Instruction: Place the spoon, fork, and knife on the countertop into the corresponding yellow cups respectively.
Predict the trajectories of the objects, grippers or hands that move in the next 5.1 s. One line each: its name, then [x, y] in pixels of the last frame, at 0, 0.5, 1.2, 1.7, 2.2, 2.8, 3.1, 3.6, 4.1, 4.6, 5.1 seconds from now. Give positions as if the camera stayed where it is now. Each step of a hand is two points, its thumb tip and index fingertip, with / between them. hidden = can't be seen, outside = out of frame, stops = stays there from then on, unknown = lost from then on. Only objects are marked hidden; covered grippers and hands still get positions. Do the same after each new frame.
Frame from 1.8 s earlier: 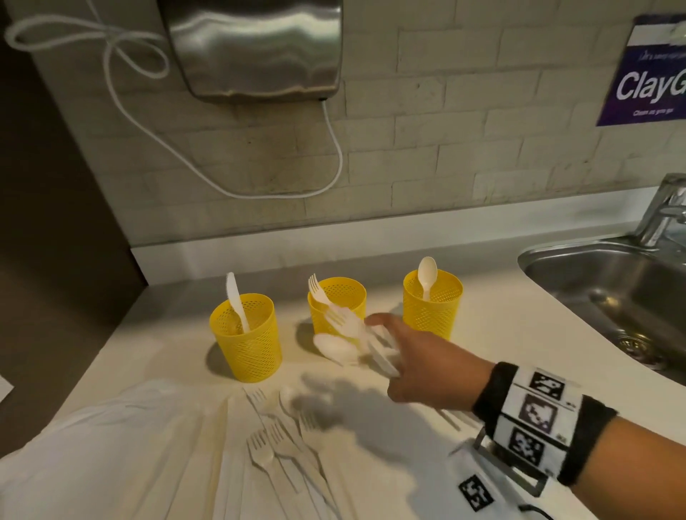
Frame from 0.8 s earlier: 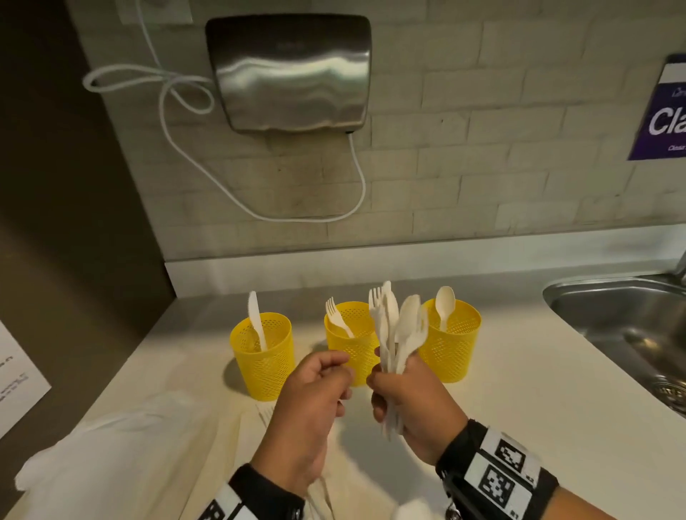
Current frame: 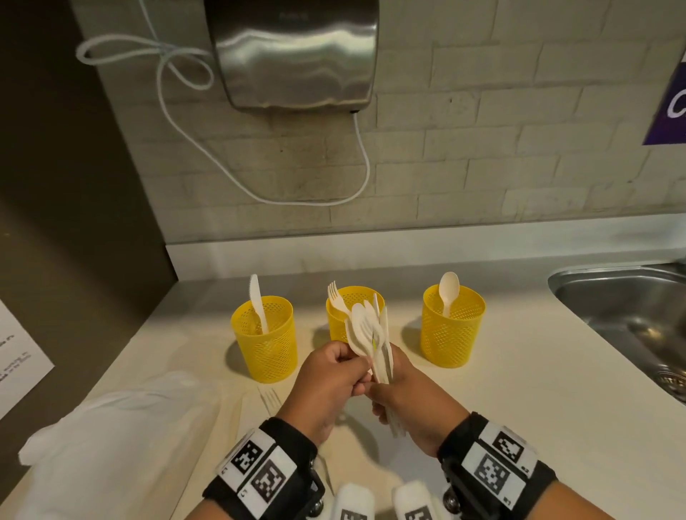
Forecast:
bunch of white plastic cutlery: [374, 345] [399, 339] [499, 349] [416, 335] [387, 344] [436, 326] [443, 331] [412, 332] [429, 330] [401, 335] [365, 335]
white plastic spoon: [361, 330] [369, 306] [435, 293] stops
pair of white plastic forks: hidden hidden hidden [392, 333] [361, 333] [334, 266] [351, 275] [367, 291] [367, 291] [367, 291] hidden
white plastic knife: hidden hidden hidden hidden hidden hidden hidden hidden hidden [379, 309] [333, 304]
left hand: [369, 358]/[368, 358] [359, 284]/[363, 279] [437, 275]/[434, 261] [395, 350]/[405, 351] [378, 351]/[376, 340] [340, 264]/[333, 254] [359, 281]/[349, 270] [400, 346]/[385, 329] [352, 278]/[344, 279] [382, 319]/[393, 306] [333, 317]/[334, 308]
right hand: [357, 382]/[351, 349] [379, 368]/[376, 338] [476, 369]/[469, 347] [386, 360]/[379, 336] [365, 373]/[354, 355] [410, 338]/[406, 323] [419, 353]/[416, 339] [389, 356]/[380, 344] [407, 355]/[402, 335] [379, 357]/[370, 350] [348, 339]/[333, 336]

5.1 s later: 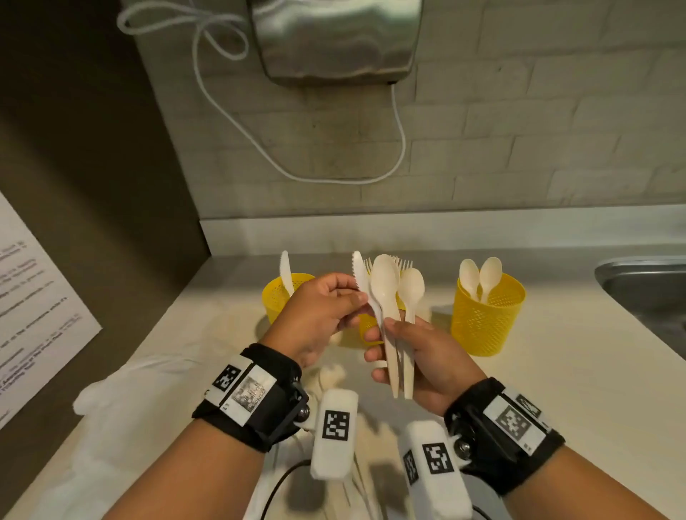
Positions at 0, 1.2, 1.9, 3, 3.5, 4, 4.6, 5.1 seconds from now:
bunch of white plastic cutlery: [397, 316] hidden [490, 280] stops
bunch of white plastic knives and forks: [338, 482] [338, 482] [338, 482] hidden hidden hidden [412, 295] [400, 330]
white plastic knife: [364, 284] [288, 279] stops

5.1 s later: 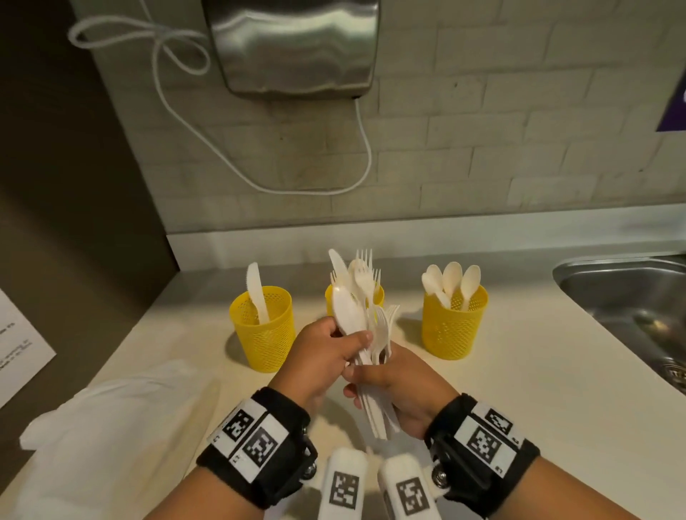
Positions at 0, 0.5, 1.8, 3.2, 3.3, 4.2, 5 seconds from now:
bunch of white plastic knives and forks: [368, 338] [375, 329] [400, 312] [535, 324] [533, 325] [432, 308] hidden
bunch of white plastic knives: [352, 322] [337, 340] [254, 290] stops
bunch of white plastic forks: hidden hidden hidden [441, 223] [401, 178] [350, 286] [350, 286]
white plastic fork: hidden hidden hidden [538, 347] [536, 348] [444, 336] [336, 228]
white plastic spoon: hidden hidden hidden [541, 292] [541, 291] [420, 281] [504, 233]
left hand: [369, 331]/[368, 329] [342, 326]/[345, 328] [417, 339]/[401, 334] [445, 222]/[451, 218] [402, 178]/[408, 171] [462, 329]/[444, 312] [328, 205]/[336, 174]
right hand: [343, 372]/[334, 345] [349, 347]/[336, 344] [384, 369]/[377, 349] [528, 337]/[515, 334] [526, 336]/[512, 332] [429, 345]/[413, 326] [483, 261]/[478, 255]

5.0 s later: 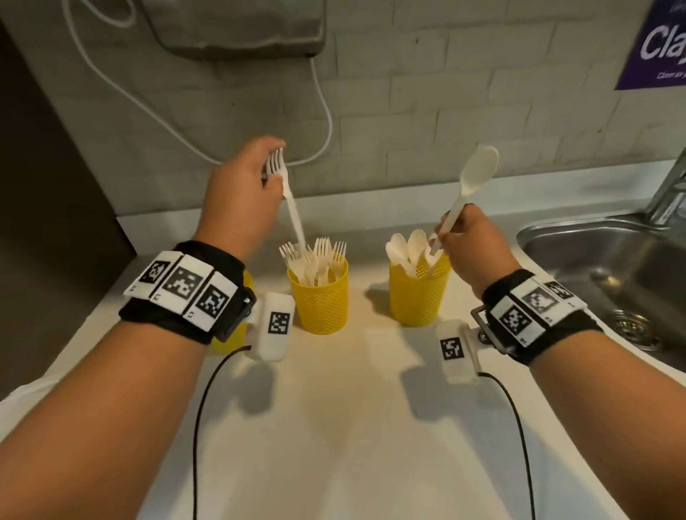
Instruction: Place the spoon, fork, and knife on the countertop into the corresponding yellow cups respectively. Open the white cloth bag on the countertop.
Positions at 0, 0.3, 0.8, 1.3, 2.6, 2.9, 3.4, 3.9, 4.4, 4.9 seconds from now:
white cloth bag: [24, 402] [24, 402] [24, 402] hidden hidden [306, 395] [320, 382] [321, 352] [309, 376] [306, 367]
white plastic spoon: [464, 196] [432, 244] hidden hidden hidden hidden hidden hidden hidden hidden
left hand: [278, 173]/[284, 138] [305, 235]/[289, 201] unknown
right hand: [444, 227]/[439, 221] [437, 250]/[449, 222] unknown

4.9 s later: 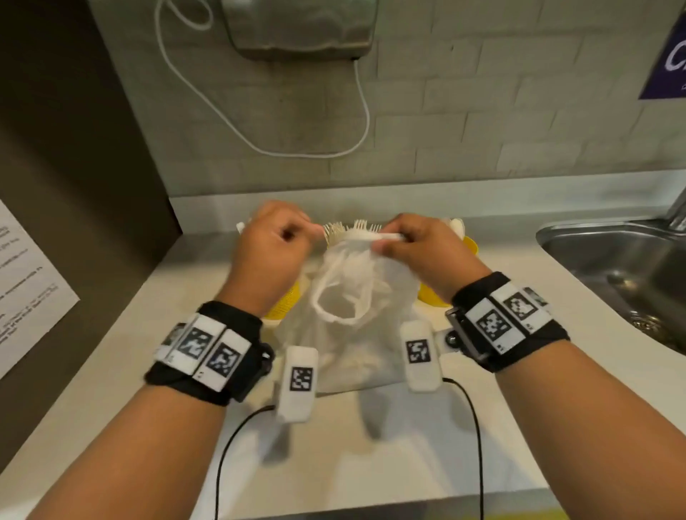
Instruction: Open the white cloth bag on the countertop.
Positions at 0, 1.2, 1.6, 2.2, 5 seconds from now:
white cloth bag: [354, 316] [346, 279] [355, 310] [349, 333] [355, 348]
left hand: [316, 228]/[312, 231] [190, 177]/[187, 162] [212, 243]/[205, 219] [244, 271]/[242, 268] [262, 318]/[271, 318]
right hand: [372, 243]/[375, 242] [443, 217]/[445, 192] [482, 175]/[445, 211] [453, 304]/[424, 310] [463, 278]/[420, 292]

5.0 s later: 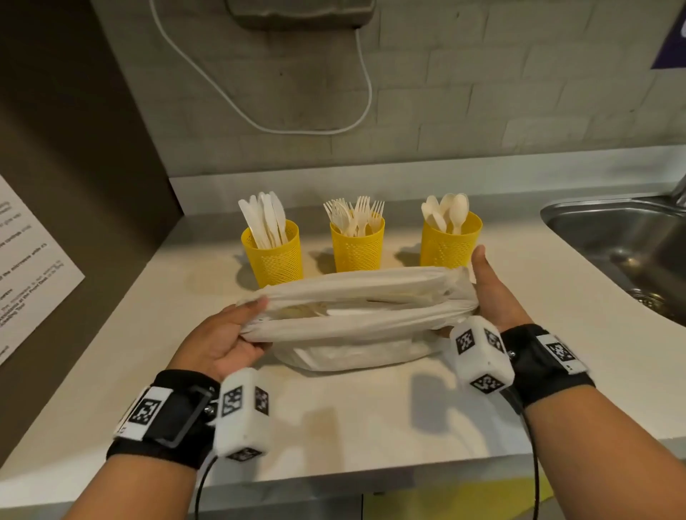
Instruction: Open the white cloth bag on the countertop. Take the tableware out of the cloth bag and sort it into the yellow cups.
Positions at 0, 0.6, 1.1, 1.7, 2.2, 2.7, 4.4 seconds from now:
white cloth bag: [359, 322] [351, 315] [351, 333] [351, 336] [348, 343] [353, 344] [333, 331]
left hand: [267, 292]/[276, 293] [251, 304]/[257, 294] [250, 297]/[254, 310] [261, 326]/[265, 297] [280, 311]/[282, 319] [264, 315]/[283, 318] unknown
right hand: [467, 251]/[424, 266] [436, 285]/[430, 269] [445, 272]/[428, 285] [448, 292]/[432, 292] [416, 314]/[408, 304] [422, 292]/[418, 283] unknown

